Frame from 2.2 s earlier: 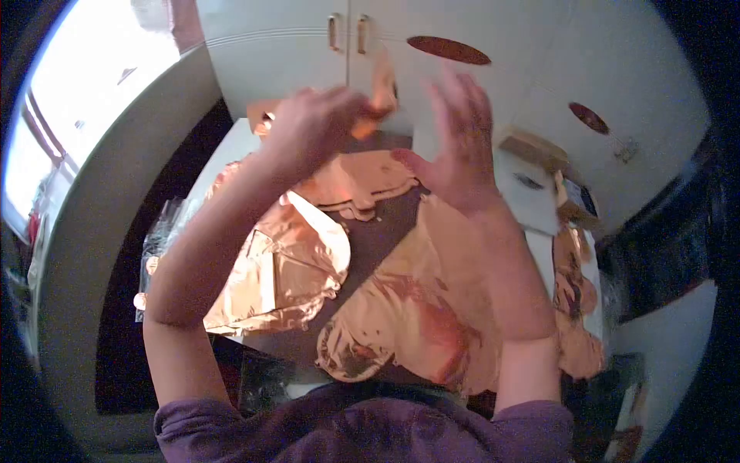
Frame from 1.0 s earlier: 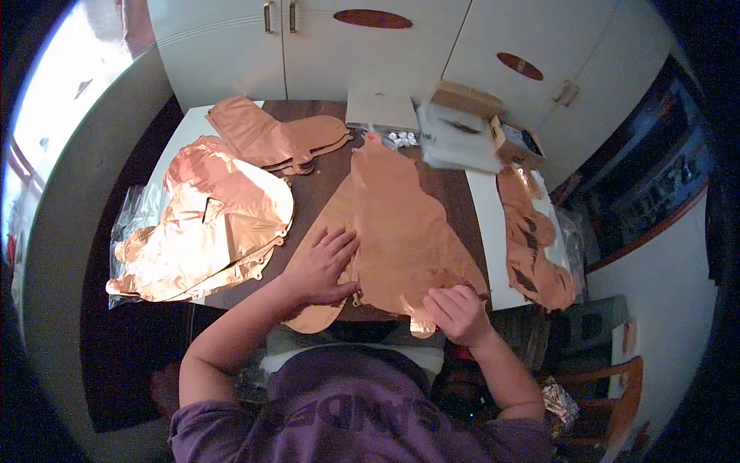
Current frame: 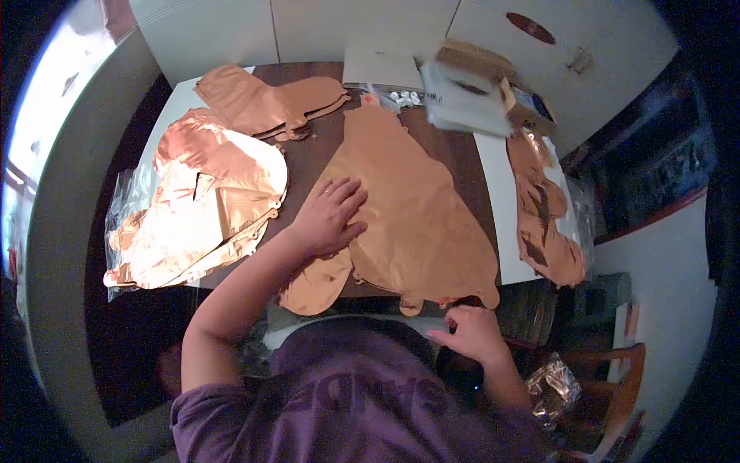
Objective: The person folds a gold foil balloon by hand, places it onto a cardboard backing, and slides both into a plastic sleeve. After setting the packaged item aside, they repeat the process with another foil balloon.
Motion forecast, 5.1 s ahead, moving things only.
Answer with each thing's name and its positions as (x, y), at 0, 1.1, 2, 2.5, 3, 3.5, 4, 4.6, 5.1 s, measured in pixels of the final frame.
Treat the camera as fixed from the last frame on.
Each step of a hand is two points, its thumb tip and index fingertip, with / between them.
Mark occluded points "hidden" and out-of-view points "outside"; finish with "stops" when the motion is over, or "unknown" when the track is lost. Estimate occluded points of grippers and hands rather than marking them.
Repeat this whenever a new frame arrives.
left hand: (361, 226)/(362, 193) (383, 233)/(385, 209) (409, 246)/(421, 224) (395, 249)/(419, 222) (396, 249)/(418, 220) (409, 215)/(419, 194) (413, 249)/(428, 226) (413, 250)/(428, 228) (396, 246)/(385, 204)
right hand: (437, 333)/(449, 323) (463, 280)/(456, 287) (438, 282)/(446, 276) (447, 261)/(451, 244) (426, 263)/(431, 228) (423, 263)/(430, 227) (422, 273)/(430, 239) (425, 314)/(429, 275) (441, 172)/(455, 168)

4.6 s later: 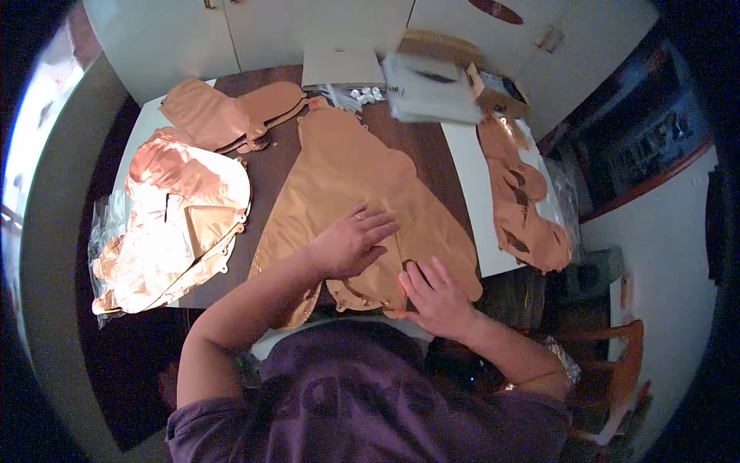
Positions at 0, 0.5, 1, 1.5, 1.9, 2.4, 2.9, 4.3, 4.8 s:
left hand: (381, 252)/(394, 228) (363, 249)/(348, 207) (361, 249)/(345, 205) (359, 246)/(343, 201) (319, 257)/(302, 210) (318, 242)/(305, 203) (326, 226)/(321, 192) (354, 246)/(350, 193) (353, 249)/(351, 197)
right hand: (400, 315)/(400, 275) (406, 168)/(420, 161) (384, 167)/(383, 160) (372, 192)/(367, 162) (376, 196)/(376, 164) (373, 196)/(372, 163) (376, 182)/(372, 163) (374, 187)/(365, 163) (447, 259)/(466, 251)

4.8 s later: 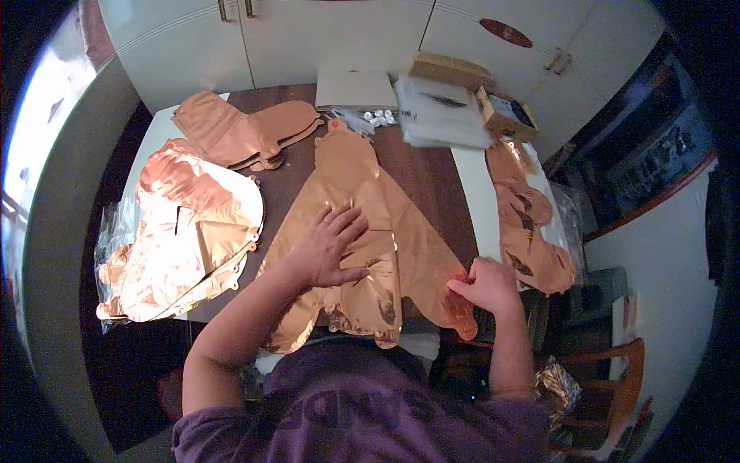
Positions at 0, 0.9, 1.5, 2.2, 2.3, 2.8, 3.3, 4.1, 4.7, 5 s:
left hand: (364, 272)/(363, 220) (349, 269)/(351, 221) (337, 268)/(335, 221) (336, 262)/(329, 218) (337, 263)/(330, 219) (338, 271)/(334, 228) (337, 270)/(334, 223) (380, 205)/(381, 184) stops
right hand: (454, 283)/(472, 275) (382, 238)/(389, 202) (376, 231)/(383, 194) (374, 233)/(380, 196) (374, 233)/(380, 197) (368, 274)/(376, 232) (366, 277)/(373, 233) (365, 277)/(371, 232) (369, 282)/(381, 237) (370, 288)/(380, 241)

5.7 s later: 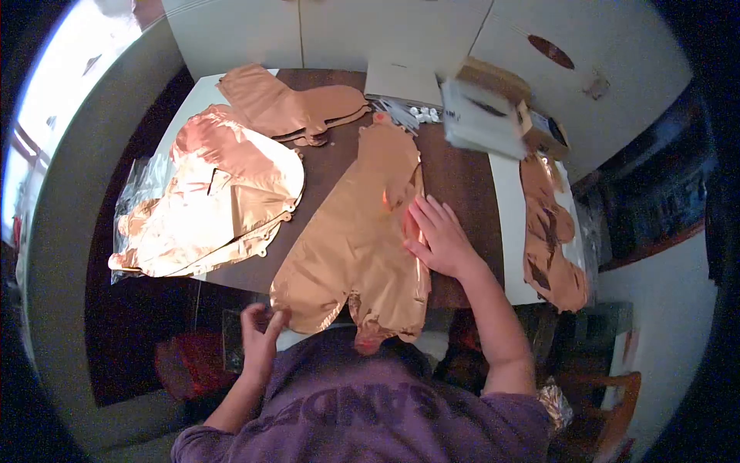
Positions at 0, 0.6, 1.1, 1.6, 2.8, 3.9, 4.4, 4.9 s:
gold foil balloon: (376, 231) (392, 231) (397, 225) (396, 226) (401, 229) (404, 215) (401, 199) (401, 200)
left hand: (277, 311)/(268, 307) (379, 235)/(359, 202) (412, 261)/(388, 212) (412, 259)/(390, 212) (385, 199)/(388, 166) (407, 249)/(387, 201) stops
right hand: (408, 244)/(414, 205) (417, 224)/(417, 203) (385, 143)/(424, 125) (375, 144)/(416, 123) (353, 316)/(362, 277) (425, 115)/(429, 107) (413, 103)/(415, 99) (411, 100)/(413, 97)

